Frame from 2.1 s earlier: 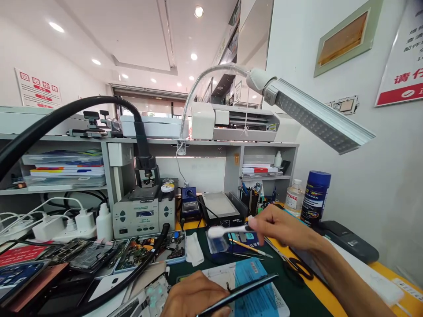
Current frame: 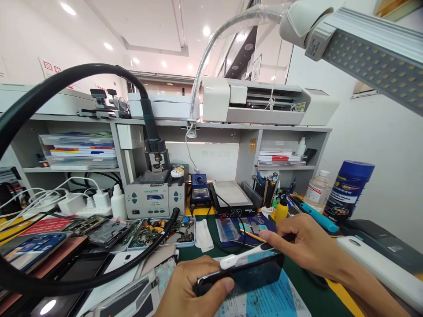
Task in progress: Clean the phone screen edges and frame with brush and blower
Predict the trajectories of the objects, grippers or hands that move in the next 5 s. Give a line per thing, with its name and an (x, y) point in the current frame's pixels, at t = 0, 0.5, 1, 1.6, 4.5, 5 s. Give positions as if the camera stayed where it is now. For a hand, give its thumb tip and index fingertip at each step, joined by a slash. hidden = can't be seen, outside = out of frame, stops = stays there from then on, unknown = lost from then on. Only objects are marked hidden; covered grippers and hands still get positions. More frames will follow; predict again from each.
white toothbrush with dark bristles: (254, 251) (271, 248) (259, 253) (263, 255) (249, 214) (226, 221)
opened phone frame: (242, 275) (243, 276) (242, 275) (245, 279) hidden (250, 294)
left hand: (231, 275)/(213, 301) (232, 276)/(232, 300) (231, 277)/(229, 305) (233, 283)/(237, 304) unknown
right hand: (259, 232)/(298, 244) (273, 226)/(314, 243) (264, 235)/(304, 250) (264, 237)/(300, 256) (261, 223)/(263, 228) (231, 246)/(224, 247)

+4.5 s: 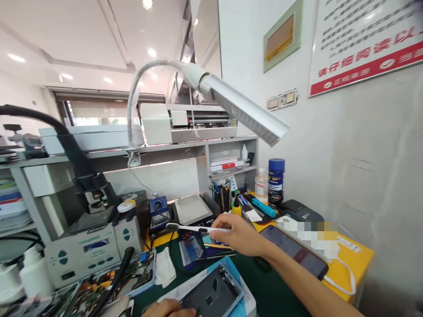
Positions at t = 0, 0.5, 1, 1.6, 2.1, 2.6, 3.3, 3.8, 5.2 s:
white toothbrush with dark bristles: (200, 229) (169, 247) (160, 253) (136, 307) (133, 287) (160, 294) (160, 291) (154, 269) (154, 269)
yellow squeeze bottle with black nozzle: (237, 209) (237, 209) (237, 213) (235, 207) (236, 233) (235, 250) (230, 232) (221, 233) (219, 241)
right hand: (209, 234)/(213, 237) (168, 274)/(172, 274) (235, 205)/(238, 199) (230, 198)/(228, 197) (235, 241)/(220, 226) (238, 260)/(230, 262) (226, 226)/(225, 235) (216, 226)/(219, 239) (211, 234)/(221, 257)

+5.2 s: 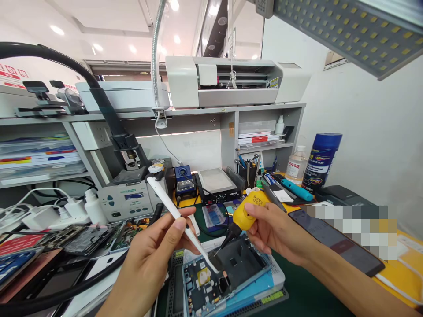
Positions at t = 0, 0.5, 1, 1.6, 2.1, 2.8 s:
right hand: (243, 203)/(251, 228) (243, 204)/(250, 230) (241, 207)/(247, 229) (242, 208)/(247, 230) (241, 212)/(249, 229) (243, 210)/(243, 230)

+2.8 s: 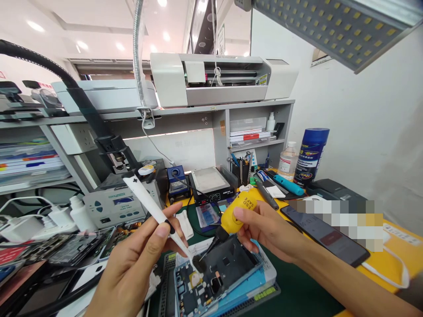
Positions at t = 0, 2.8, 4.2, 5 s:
right hand: (232, 210)/(233, 229) (234, 212)/(230, 227) (237, 217)/(234, 230) (239, 215)/(234, 226)

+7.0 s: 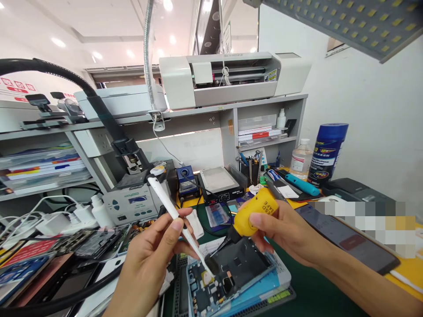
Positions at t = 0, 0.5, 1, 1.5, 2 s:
white toothbrush with dark bristles: (179, 224) (174, 219) (171, 218) (174, 219) (178, 222)
left hand: (181, 218)/(188, 211) (174, 217)/(183, 208) (171, 215)/(181, 206) (175, 217)/(185, 207) (180, 219)/(189, 209)

